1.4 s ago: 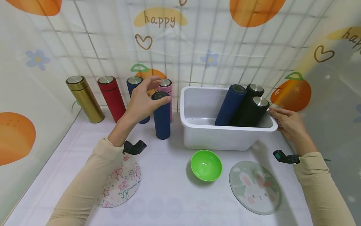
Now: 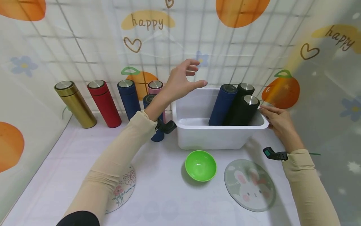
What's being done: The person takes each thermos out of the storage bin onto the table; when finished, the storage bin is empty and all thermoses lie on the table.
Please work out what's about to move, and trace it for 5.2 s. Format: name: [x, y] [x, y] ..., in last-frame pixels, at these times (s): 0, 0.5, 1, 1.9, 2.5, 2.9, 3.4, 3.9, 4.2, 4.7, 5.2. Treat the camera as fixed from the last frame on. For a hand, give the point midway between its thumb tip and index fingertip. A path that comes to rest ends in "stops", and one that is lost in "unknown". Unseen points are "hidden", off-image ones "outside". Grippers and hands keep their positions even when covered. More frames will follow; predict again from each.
dark blue thermos with black lid: [223, 105] [223, 105] [223, 105] [223, 105] [222, 106] [223, 106] [223, 106] [225, 99] [226, 92] [224, 82] [218, 78]
left hand: [202, 74] [207, 75] [214, 76] [227, 82] [228, 89] [228, 91] [228, 93] [231, 81] [232, 73] [229, 62] [220, 58]

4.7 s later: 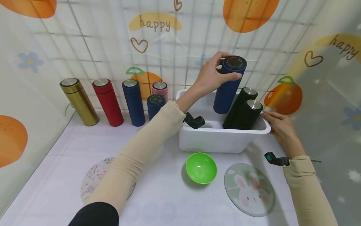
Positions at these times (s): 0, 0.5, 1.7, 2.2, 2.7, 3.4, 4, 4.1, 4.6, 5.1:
dark blue thermos with black lid: [229, 85] [224, 81] [175, 83] [149, 93] [131, 105] [110, 114] [112, 116] [113, 115] [119, 114] [122, 114]
left hand: [234, 66] [227, 62] [170, 64] [140, 72] [120, 87] [100, 98] [106, 99] [107, 99] [115, 97] [118, 96]

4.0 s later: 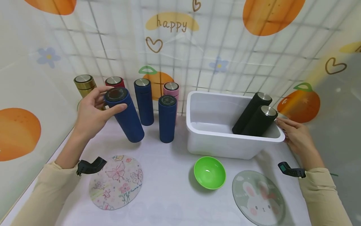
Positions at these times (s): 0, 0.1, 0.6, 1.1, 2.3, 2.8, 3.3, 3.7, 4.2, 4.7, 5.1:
dark blue thermos with black lid: [126, 115] [126, 114] [131, 113] [134, 113] [139, 114] stops
left hand: [120, 98] [121, 97] [128, 96] [130, 95] [135, 99] [132, 90] [132, 84] [148, 84] [172, 84] [199, 89] [212, 95]

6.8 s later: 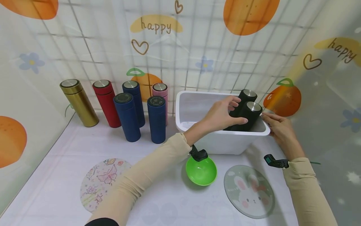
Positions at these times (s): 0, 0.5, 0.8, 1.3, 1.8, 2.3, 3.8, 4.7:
black thermos with silver lid: [250, 116] [250, 116] [249, 116] [249, 117] [250, 118] [249, 117] [252, 98] [230, 84]
left hand: [242, 111] [246, 110] [249, 109] [252, 107] [251, 109] [251, 109] [256, 87] [230, 73]

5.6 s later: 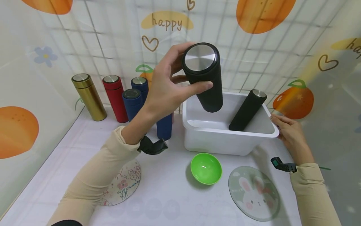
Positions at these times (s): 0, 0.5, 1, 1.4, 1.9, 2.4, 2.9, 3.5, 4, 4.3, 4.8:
black thermos with silver lid: [205, 77] [181, 79] [160, 86] [143, 94] [139, 105] hidden [114, 113] [111, 112] [113, 108] stops
left hand: [201, 67] [172, 68] [147, 76] [130, 86] [115, 103] [103, 107] [93, 107] [95, 102] [101, 97] [103, 97] [106, 98]

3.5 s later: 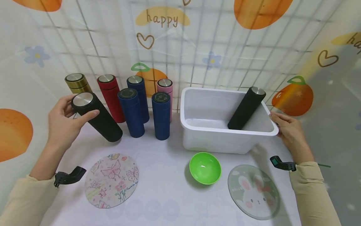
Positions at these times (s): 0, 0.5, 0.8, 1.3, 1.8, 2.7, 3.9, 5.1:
black thermos with silver lid: [98, 117] [103, 112] [106, 110] stops
left hand: [89, 103] [95, 97] [98, 97] [101, 98] [96, 100] [85, 88] [163, 74] [211, 73]

